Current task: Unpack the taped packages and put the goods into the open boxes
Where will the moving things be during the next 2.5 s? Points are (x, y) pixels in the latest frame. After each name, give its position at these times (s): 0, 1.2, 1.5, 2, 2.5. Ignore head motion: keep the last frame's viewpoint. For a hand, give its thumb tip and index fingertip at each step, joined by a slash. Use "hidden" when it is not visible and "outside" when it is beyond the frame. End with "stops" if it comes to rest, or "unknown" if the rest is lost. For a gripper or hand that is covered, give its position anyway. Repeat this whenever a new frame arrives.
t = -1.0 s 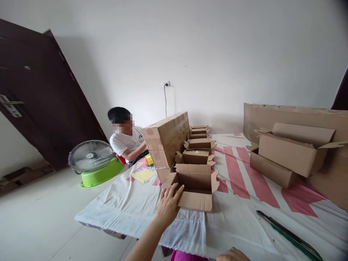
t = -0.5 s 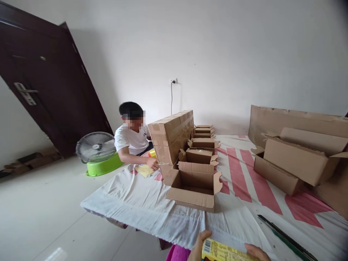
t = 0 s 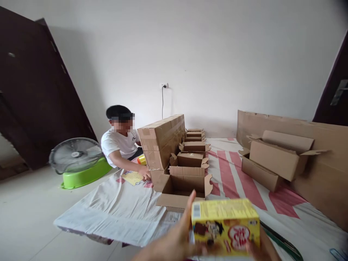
yellow snack box: (225, 227) (208, 254) (185, 234) (182, 225) (175, 227)
small open cardboard box: (185, 188) (185, 188) (185, 188) (185, 188) (176, 196)
left hand: (203, 237)/(192, 189) outside/(193, 238) (179, 243)/(175, 224) (175, 227)/(171, 205) (168, 228)/(163, 216)
right hand: (246, 235)/(234, 213) outside/(212, 253) (202, 246)/(199, 227) (205, 229)/(208, 209) (198, 234)/(199, 212)

